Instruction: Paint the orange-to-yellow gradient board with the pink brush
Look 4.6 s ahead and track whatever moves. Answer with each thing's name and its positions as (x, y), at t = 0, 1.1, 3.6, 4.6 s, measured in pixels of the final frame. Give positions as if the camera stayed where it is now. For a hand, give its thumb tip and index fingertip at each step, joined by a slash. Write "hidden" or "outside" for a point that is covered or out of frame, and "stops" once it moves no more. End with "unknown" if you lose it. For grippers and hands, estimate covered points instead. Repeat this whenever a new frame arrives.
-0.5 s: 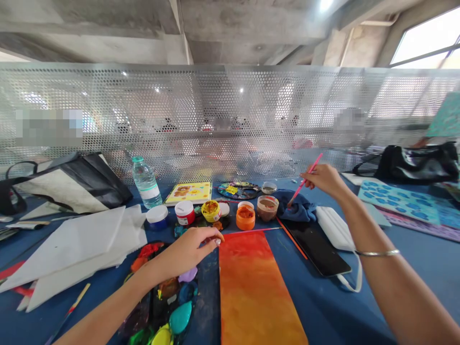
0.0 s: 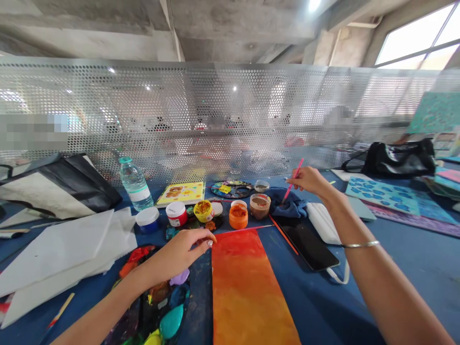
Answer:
pink paintbrush: (293, 180) (308, 171) (296, 211) (305, 224)
left hand: (214, 242)/(217, 246) (213, 242)/(217, 246) (195, 233)/(203, 243) (199, 241)/(212, 233)
right hand: (284, 180)/(285, 179) (291, 176)/(299, 178) (290, 213)/(300, 210) (291, 221)/(299, 224)

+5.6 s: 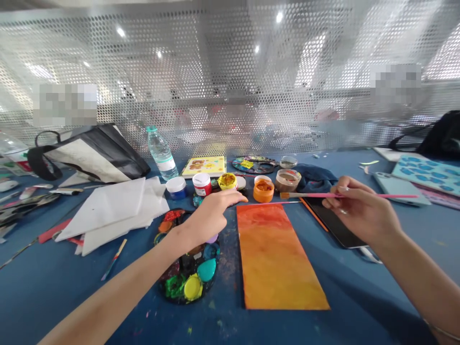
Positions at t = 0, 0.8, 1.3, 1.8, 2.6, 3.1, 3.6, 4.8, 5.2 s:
pink paintbrush: (348, 196) (358, 188) (325, 248) (319, 261) (337, 225) (349, 200) (332, 204) hidden (330, 207)
left hand: (224, 210)/(248, 203) (240, 223)/(252, 197) (260, 245)/(239, 218) (272, 259)/(244, 227) (243, 296)/(268, 276) unknown
right hand: (337, 190)/(344, 193) (351, 180)/(347, 184) (315, 261)/(300, 227) (308, 277)/(293, 237) unknown

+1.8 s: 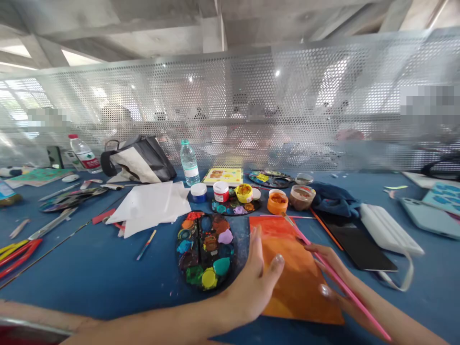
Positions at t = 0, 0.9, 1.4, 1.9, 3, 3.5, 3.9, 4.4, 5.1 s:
pink paintbrush: (329, 269) (346, 235) (357, 212) (343, 215) hidden (342, 219) (346, 220) (344, 220) (342, 220)
left hand: (282, 254)/(259, 230) (258, 270)/(278, 259) unknown

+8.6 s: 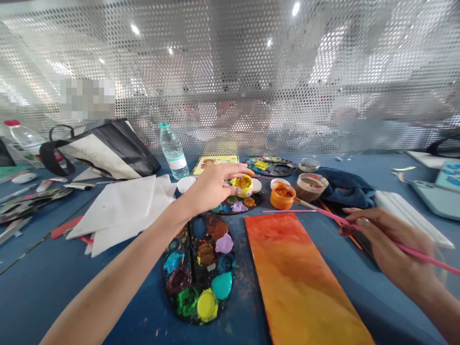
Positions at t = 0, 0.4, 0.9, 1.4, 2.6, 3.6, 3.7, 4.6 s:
pink paintbrush: (377, 237) (342, 227) (230, 219) (207, 211) (206, 203) (208, 216) (209, 216) (299, 218)
left hand: (239, 190)/(254, 174) (214, 185)/(249, 178) (212, 174)/(235, 171) (200, 165)/(224, 162) (200, 163)/(222, 160) (200, 162)/(222, 160) (200, 162)/(223, 160) (196, 139)/(230, 126)
right hand: (352, 219)/(344, 222) (335, 226)/(333, 222) (209, 222)/(212, 226) (194, 214)/(198, 221) (192, 208)/(197, 215) (195, 218)/(198, 223) (197, 217)/(200, 222) (284, 213)/(291, 218)

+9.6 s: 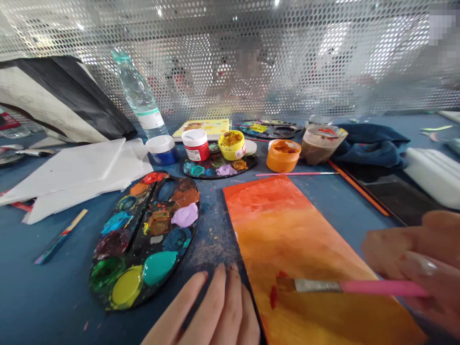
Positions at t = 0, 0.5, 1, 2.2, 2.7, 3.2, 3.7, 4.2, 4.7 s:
pink paintbrush: hidden (405, 219) (349, 181) (209, 131) (419, 193) (196, 148) (182, 157) (183, 162) (257, 145)

